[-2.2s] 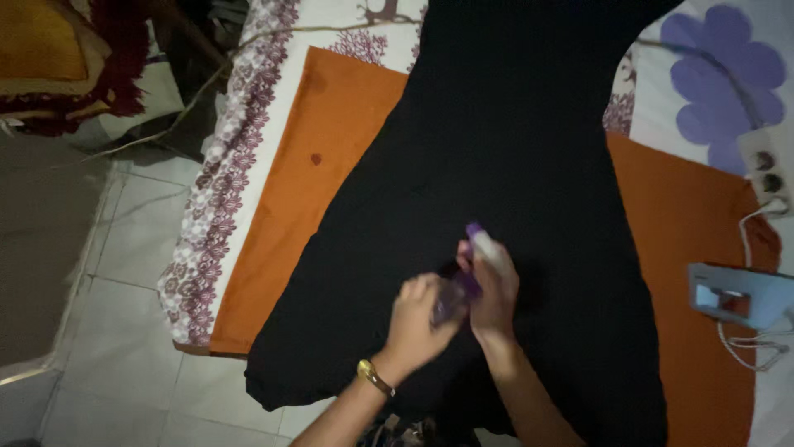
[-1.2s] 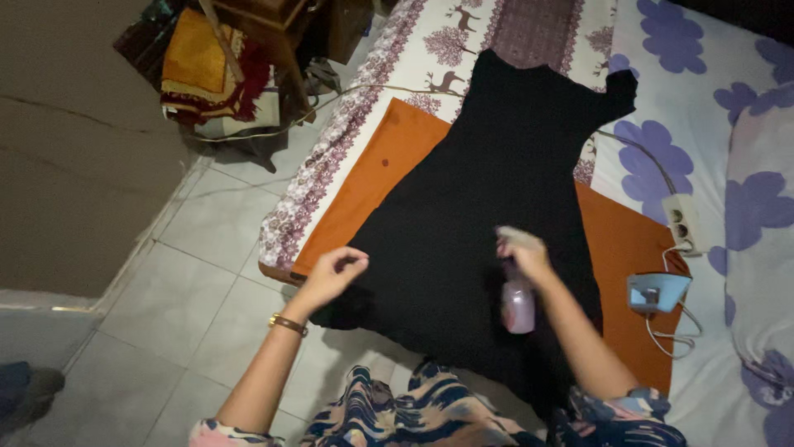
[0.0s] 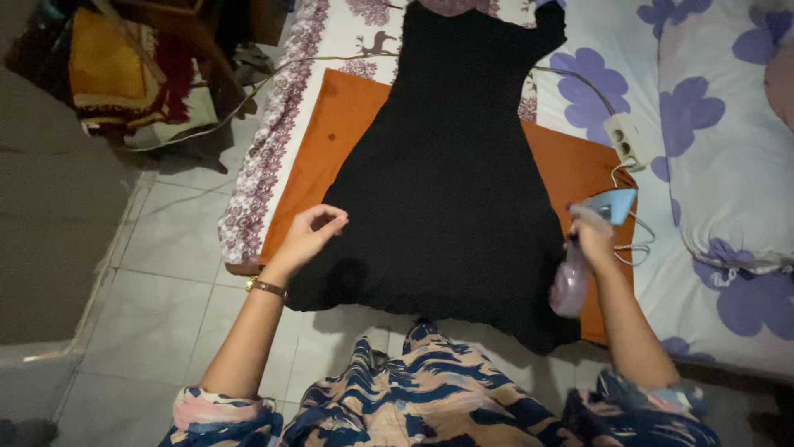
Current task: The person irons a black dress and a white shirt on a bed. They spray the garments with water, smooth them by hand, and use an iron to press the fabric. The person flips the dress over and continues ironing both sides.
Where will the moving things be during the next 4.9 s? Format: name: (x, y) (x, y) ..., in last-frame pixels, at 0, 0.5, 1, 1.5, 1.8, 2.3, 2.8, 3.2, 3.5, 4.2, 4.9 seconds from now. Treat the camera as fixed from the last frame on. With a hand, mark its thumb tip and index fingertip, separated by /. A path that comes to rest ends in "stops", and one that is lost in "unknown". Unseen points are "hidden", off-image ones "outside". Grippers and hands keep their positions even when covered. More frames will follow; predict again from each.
purple spray bottle: (574, 264) (547, 337) (370, 242) (322, 186) (314, 143) (298, 160) stops
light blue iron: (610, 205) (610, 205) (610, 205) (610, 205) (610, 205) (610, 205) (601, 208) (497, 139) (460, 138) (464, 183) (462, 222)
left hand: (342, 220)/(344, 218) (409, 280)/(407, 264) (385, 250)/(378, 232) (328, 194)/(307, 189) (339, 159)/(309, 143) (410, 201)/(395, 178) (462, 248)/(459, 218) (426, 206)/(421, 197) (406, 196)/(386, 171) (410, 203)/(389, 177) (413, 230)/(410, 212)
right hand: (574, 228)/(564, 225) (525, 300)/(524, 284) (384, 262)/(385, 228) (424, 265)/(435, 252) (414, 255)/(434, 230) (456, 273)/(465, 262) (600, 227)/(619, 233) (481, 158)/(498, 158) (440, 152)/(455, 144) (450, 210)/(459, 200) (444, 244)/(455, 237)

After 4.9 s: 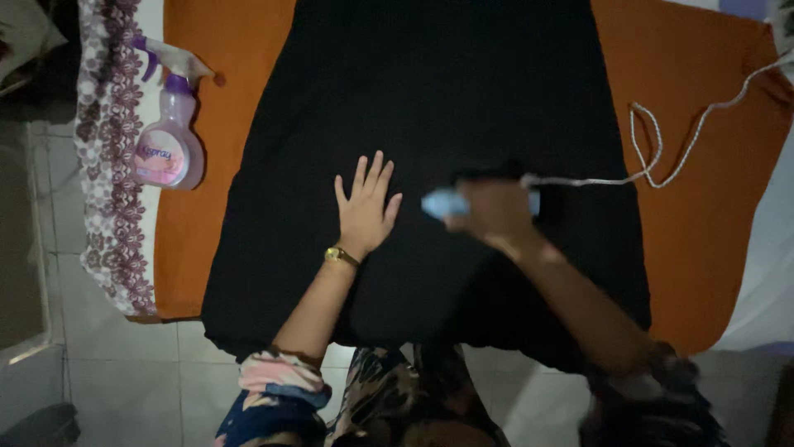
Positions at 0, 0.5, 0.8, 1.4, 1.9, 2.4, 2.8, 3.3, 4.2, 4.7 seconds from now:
light blue iron: (479, 204) (487, 287) (539, 282) (503, 198) (473, 215) (477, 174) (517, 28) (543, 90) (526, 225) (619, 165)
left hand: (398, 198)/(389, 164) (423, 226)/(414, 191) (429, 236)/(420, 199) (428, 280)/(430, 237) (427, 276)/(384, 211) (423, 252)/(377, 198) (438, 147)/(395, 85) (438, 151)/(394, 86) (416, 193)/(411, 166) (411, 221)/(408, 187)
right hand: (451, 214)/(469, 198) (453, 305)/(474, 288) (505, 285)/(532, 279) (474, 205)/(504, 192) (442, 233)/(452, 206) (439, 193)/(457, 167) (489, 27)/(524, 16) (510, 101)/(537, 91) (499, 237)/(519, 217) (586, 153)/(622, 162)

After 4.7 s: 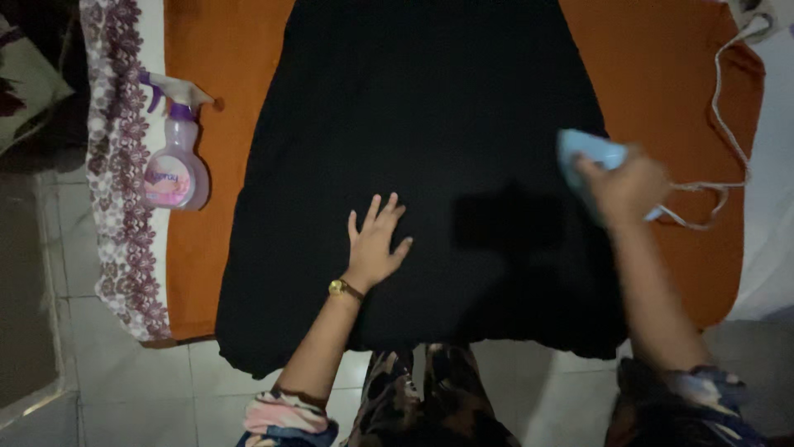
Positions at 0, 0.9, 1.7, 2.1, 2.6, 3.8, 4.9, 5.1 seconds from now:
light blue iron: (605, 174) (593, 219) (684, 257) (589, 222) (434, 280) (336, 36) (265, 257) (241, 342)
black dress: (422, 124) (422, 124) (422, 124) (422, 124) (422, 124) (422, 124) (393, 201) (396, 207)
left hand: (406, 241)/(401, 208) (415, 229)/(407, 203) (518, 253)/(504, 212) (460, 244)/(456, 226) (301, 241)/(257, 223) (259, 221)/(204, 209) (221, 387)/(223, 377) (230, 403)/(230, 404)
right hand: (573, 162)/(610, 169) (575, 228)/(583, 216) (639, 237)/(682, 247) (543, 220)/(585, 203) (417, 298)/(424, 273) (296, 41)/(323, 20) (234, 262)/(264, 244) (218, 348)/(240, 322)

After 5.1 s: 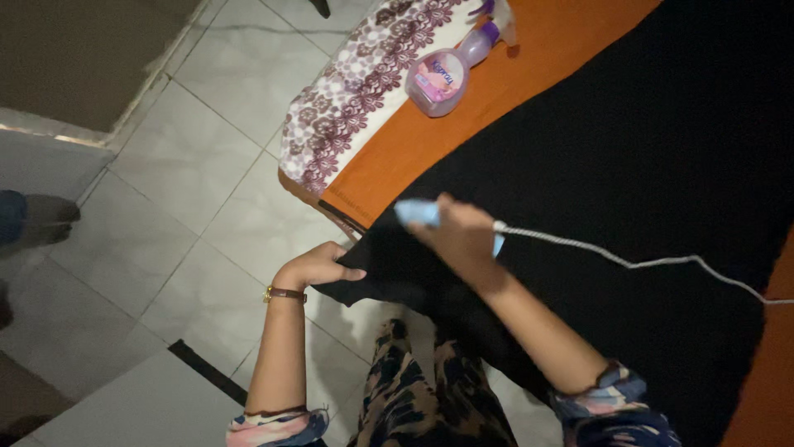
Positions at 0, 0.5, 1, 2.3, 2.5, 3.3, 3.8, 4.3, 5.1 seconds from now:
light blue iron: (447, 225) (428, 254) (488, 290) outside outside outside outside stops
black dress: (620, 199) (615, 206) (632, 135) (632, 135) (632, 135) (632, 135) (632, 135) (632, 131) (691, 145)
left hand: (362, 276)/(350, 279) (334, 235)/(331, 236) (464, 206)/(462, 180) (648, 257)/(656, 211) (650, 288)/(653, 239) (650, 286)/(647, 235) (625, 233)/(622, 196) (417, 202)/(399, 176) (472, 206)/(470, 197)
right hand: (416, 218)/(448, 209) (391, 257)/(416, 246) (449, 305)/(457, 287) outside outside outside outside (680, 376)/(681, 377) (736, 371)/(705, 344)

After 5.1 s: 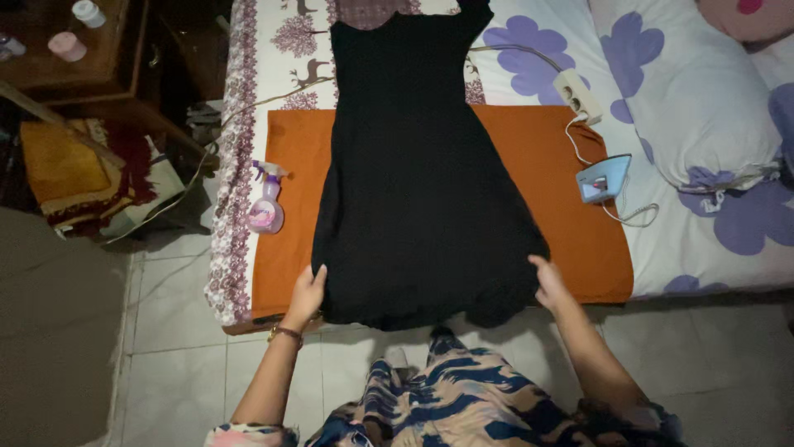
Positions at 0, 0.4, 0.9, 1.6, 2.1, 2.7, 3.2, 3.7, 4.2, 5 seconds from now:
black dress: (416, 174) (411, 190) (413, 179) (411, 193) (400, 164) (370, 74) (396, 170) (397, 181) (409, 181) (403, 162)
left hand: (326, 268)/(329, 265) (324, 336)/(320, 331) (322, 291)/(327, 293) (331, 335)/(339, 331) (323, 198)/(332, 197) (224, 136)/(243, 134) (326, 273)/(310, 265) (365, 301)/(364, 294) (332, 262)/(330, 263) (364, 222)/(356, 201)
right hand: (527, 255)/(517, 254) (516, 294)/(522, 283) (527, 266)/(524, 257) (535, 306)/(525, 318) (477, 182)/(470, 175) (529, 102)/(511, 91) (505, 249)/(525, 237) (471, 268)/(471, 263) (464, 310)/(471, 297) (455, 250)/(461, 230)

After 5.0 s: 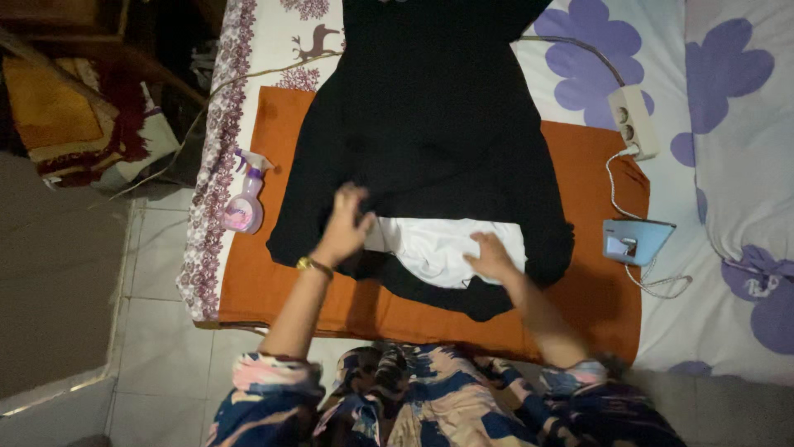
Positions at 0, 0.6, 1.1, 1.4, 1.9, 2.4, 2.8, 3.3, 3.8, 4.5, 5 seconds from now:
black dress: (424, 149) (420, 143) (401, 164) (398, 168) (397, 165) (404, 179) (385, 188) (400, 179) outside (413, 64) (400, 61)
white shirt: (444, 248) (432, 245) (492, 245) (512, 287) (435, 255) (423, 278) (409, 306) (417, 245) (380, 118) (401, 240) (390, 247)
left hand: (370, 218)/(363, 192) (380, 260)/(379, 262) (363, 214)/(379, 241) (412, 210)/(457, 225) (436, 230)/(447, 231) (378, 237)/(392, 271) (407, 232)/(407, 240) (433, 256)/(431, 261) (393, 120)/(399, 129) (434, 248)/(428, 255) (375, 157)/(352, 129)
right hand: (469, 253)/(479, 231) (488, 232)/(492, 230) (547, 249)/(520, 217) (517, 295)/(493, 279) (469, 243)/(467, 237) (433, 239)/(403, 248) (427, 270)/(413, 287) (449, 171)/(415, 200) outside (416, 186)/(410, 149) (401, 111)/(412, 118)

